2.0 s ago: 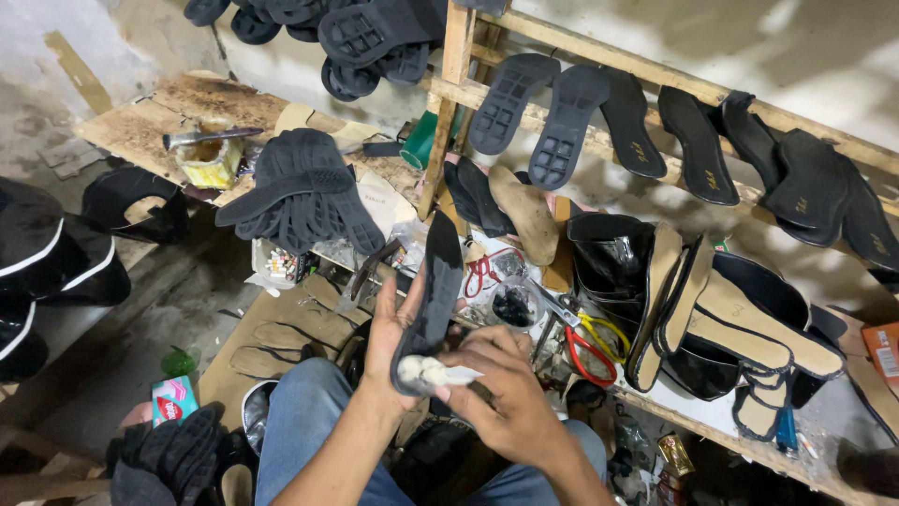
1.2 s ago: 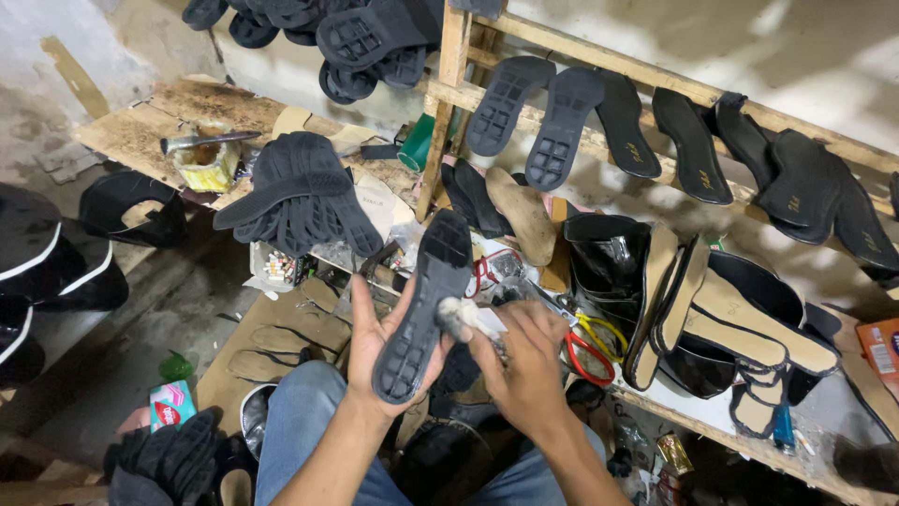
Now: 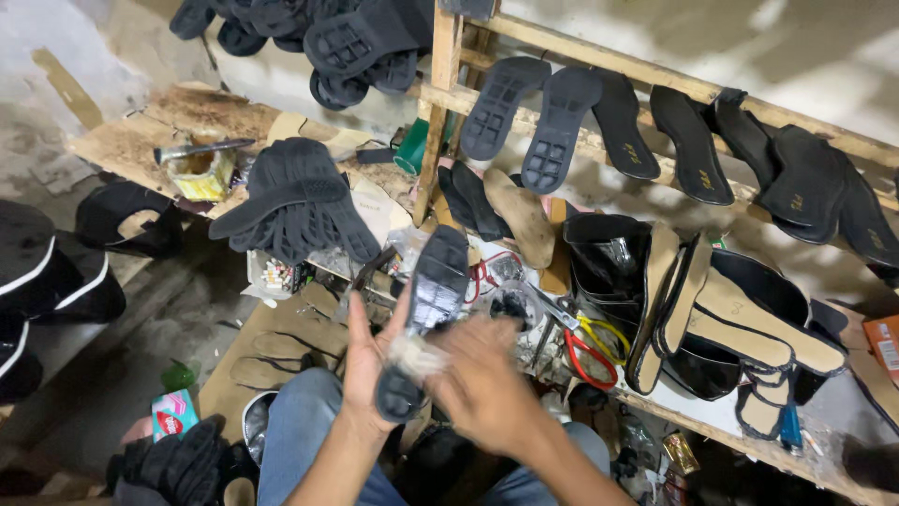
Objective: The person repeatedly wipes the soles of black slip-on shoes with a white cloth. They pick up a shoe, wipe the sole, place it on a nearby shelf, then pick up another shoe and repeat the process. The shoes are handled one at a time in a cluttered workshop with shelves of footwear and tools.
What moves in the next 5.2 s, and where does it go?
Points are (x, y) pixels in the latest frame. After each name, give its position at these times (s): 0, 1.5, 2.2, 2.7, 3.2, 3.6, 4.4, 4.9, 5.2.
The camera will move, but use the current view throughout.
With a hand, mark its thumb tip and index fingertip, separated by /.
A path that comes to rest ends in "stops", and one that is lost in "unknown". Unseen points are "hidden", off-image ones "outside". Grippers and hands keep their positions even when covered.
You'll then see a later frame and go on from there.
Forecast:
white cloth: (417, 354) (544, 287) (523, 356) (516, 348) (508, 315) (458, 263) (536, 293) (533, 288) (544, 303)
black shoe sole: (426, 320) (443, 286) (513, 107) stops
black shoe sole: (278, 200) (278, 200) (278, 200) (281, 196) (261, 201) (391, 334) (423, 345) (427, 345) (434, 349)
left hand: (351, 291)/(431, 271) (433, 290)/(413, 234) (430, 196)/(426, 162) (288, 210)/(259, 177) (261, 197)/(272, 175) (409, 303)/(425, 286) (416, 325)/(434, 309) (439, 368)/(431, 320) (429, 338)/(450, 322)
right hand: (433, 369)/(432, 338) (538, 297)/(538, 285) (522, 369)/(520, 354) (511, 362)/(510, 353) (510, 336)/(515, 317) (437, 317)/(468, 245) (531, 307)/(544, 317) (528, 306)/(541, 296) (541, 309)/(545, 301)

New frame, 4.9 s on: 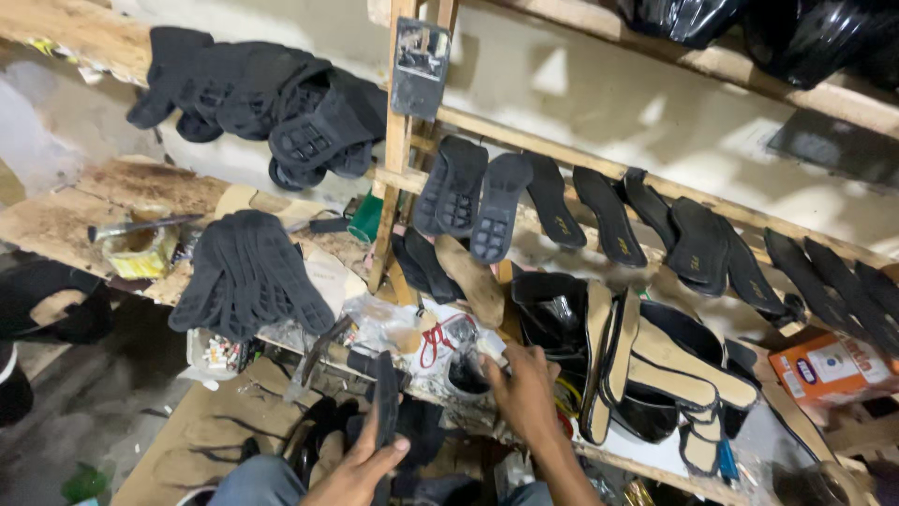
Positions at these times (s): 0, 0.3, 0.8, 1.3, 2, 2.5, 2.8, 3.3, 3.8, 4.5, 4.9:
white cloth: (487, 346) (498, 360) (471, 355) (456, 362) (481, 337) (450, 359) (462, 341) (416, 394) (394, 435) (366, 455) (467, 305)
black shoe sole: (385, 415) (394, 418) (421, 413) (420, 409) (420, 392) (412, 401) (407, 402) (404, 394) (398, 373) (393, 367) (399, 415)
left hand: (398, 439)/(387, 386) (387, 406)/(407, 387) (411, 423)/(420, 353) (410, 411)/(417, 351) (396, 384)/(415, 344) (385, 373)/(425, 351) (385, 365)/(417, 355) (375, 367)/(416, 338) (339, 343)/(399, 314) (317, 348)/(394, 315) (347, 357)/(410, 373)
right hand: (484, 365)/(495, 354) (496, 367)/(499, 358) (462, 374)/(466, 352) (452, 384)/(461, 356) (472, 357)/(474, 339) (452, 372)/(453, 349) (459, 360)/(459, 344) (427, 405)/(424, 385) (408, 452)/(405, 417) (398, 467)/(386, 432) (473, 350)/(479, 305)

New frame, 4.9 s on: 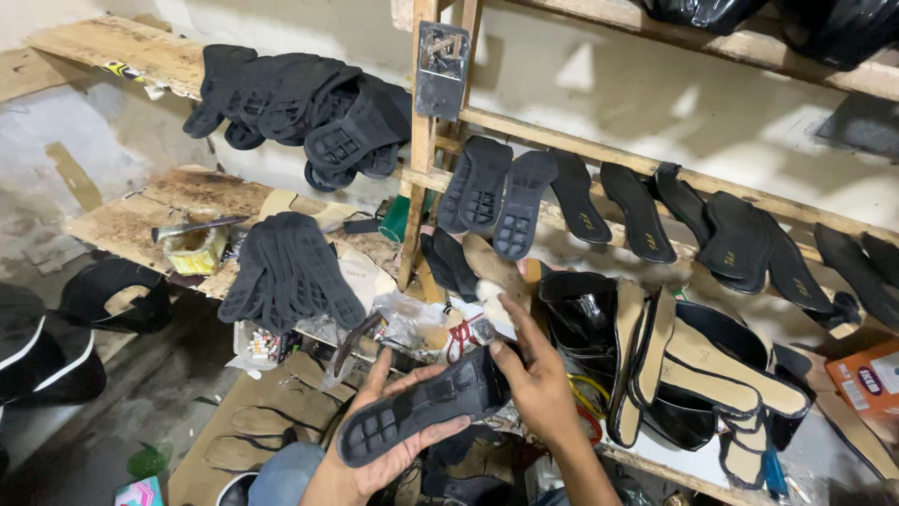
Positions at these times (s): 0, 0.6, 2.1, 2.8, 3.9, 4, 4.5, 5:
white cloth: (493, 302) (484, 357) (447, 376) (415, 411) (396, 481) (395, 478) (448, 354) (416, 471)
black shoe sole: (423, 405) (397, 365) (410, 424) (404, 430) (397, 380) (395, 381) (409, 418) (384, 396)
left hand: (376, 351)/(437, 368) (355, 356)/(410, 333) (399, 360)/(434, 392) (387, 363)/(427, 362) (346, 343)/(399, 323) (344, 344)/(397, 324) (366, 354)/(432, 342) (361, 354)/(393, 326)
right hand: (498, 347)/(505, 303) (483, 373)/(484, 351) (448, 398)/(445, 384) (424, 424)/(422, 401) (434, 479)/(400, 461) (421, 490)/(399, 470) (454, 379)/(455, 346) (439, 476)/(422, 451)

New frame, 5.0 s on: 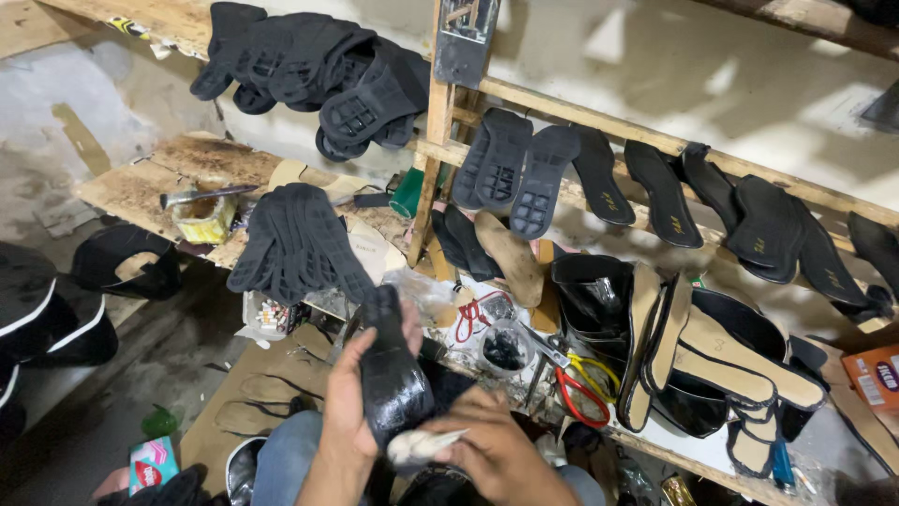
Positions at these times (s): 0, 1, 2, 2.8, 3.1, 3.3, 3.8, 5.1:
white cloth: (421, 446) (484, 361) (513, 364) (526, 407) (539, 402) (517, 394) (548, 386) (493, 359)
black shoe sole: (392, 371) (390, 348) (421, 349) (517, 172) (511, 168) stops
black shoe sole: (339, 249) (339, 249) (339, 249) (339, 249) (339, 249) (339, 249) (340, 262) (469, 405)
left hand: (369, 329)/(402, 302) (401, 362)/(375, 319) (366, 326)/(338, 265) (537, 200)/(511, 140) (378, 251)/(365, 233) (361, 297)/(353, 278) (366, 305)/(354, 283) (469, 417)/(463, 365)
right hand: (444, 451)/(428, 426) (489, 373)/(478, 356) (527, 372)/(511, 361) (535, 415)/(523, 401) (550, 411)/(541, 397) (532, 400)/(524, 394) (548, 394)/(545, 387) (489, 383)/(499, 362)

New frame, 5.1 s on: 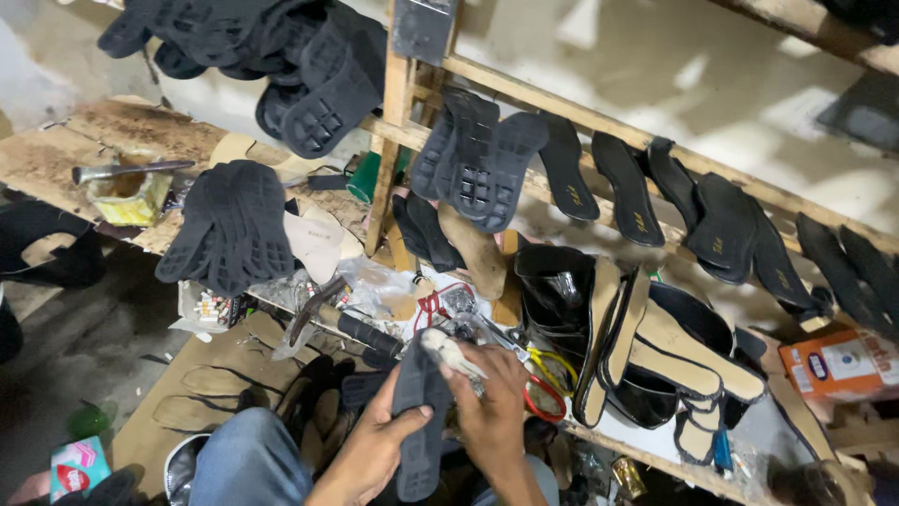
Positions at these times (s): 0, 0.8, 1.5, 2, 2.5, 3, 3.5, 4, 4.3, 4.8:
white cloth: (452, 353) (453, 354) (461, 341) (462, 360) (470, 327) (424, 381) (407, 376) (409, 419) (497, 316) (487, 355)
black shoe sole: (420, 415) (406, 421) (400, 427) (374, 391) (396, 371) (358, 350) (348, 365) (312, 348) (422, 422) (361, 381)
left hand: (427, 412)/(423, 358) (408, 410)/(401, 345) (410, 419)/(405, 349) (384, 380)/(370, 325) (395, 396)/(391, 350) (371, 367)/(366, 328) (370, 369)/(368, 332) (343, 347)/(311, 317) (398, 422)/(414, 377) (236, 345)/(301, 311)
right hand: (448, 378)/(458, 356) (444, 376)/(448, 356) (455, 367)/(456, 350) (462, 370)/(455, 355) (465, 346)/(469, 328) (423, 394)/(427, 369) (412, 397)/(413, 368) (416, 434)/(420, 405) (507, 329)/(495, 322) (494, 364)/(481, 373)

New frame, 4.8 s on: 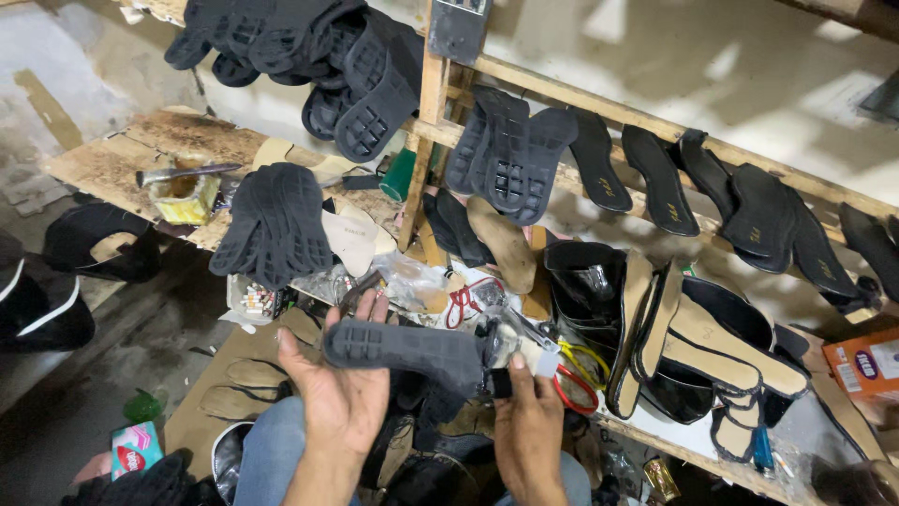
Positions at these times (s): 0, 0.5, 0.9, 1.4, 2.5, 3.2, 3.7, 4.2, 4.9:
white cloth: (517, 349) (504, 344) (473, 315) (481, 362) (434, 373) (459, 301) (449, 369) (420, 382) (425, 403)
black shoe sole: (414, 351) (424, 375) (436, 387) (407, 377) (424, 394) (429, 409) (374, 343) (357, 321) (383, 335)
left hand: (281, 335)/(338, 304) (424, 369)/(401, 314) (437, 387)/(417, 331) (406, 373)/(371, 326) (363, 344)/(411, 335) (421, 405)/(416, 359) (354, 333)/(343, 286) (345, 330)/(346, 285) (321, 335)/(367, 293)
right hand: (524, 358)/(510, 367) (504, 358)/(499, 348) (474, 337)/(482, 317) (480, 377)/(479, 360) (460, 395)/(436, 367) (465, 319)/(470, 302) (466, 394)/(453, 364) (419, 405)/(425, 380) (431, 420)/(430, 389)

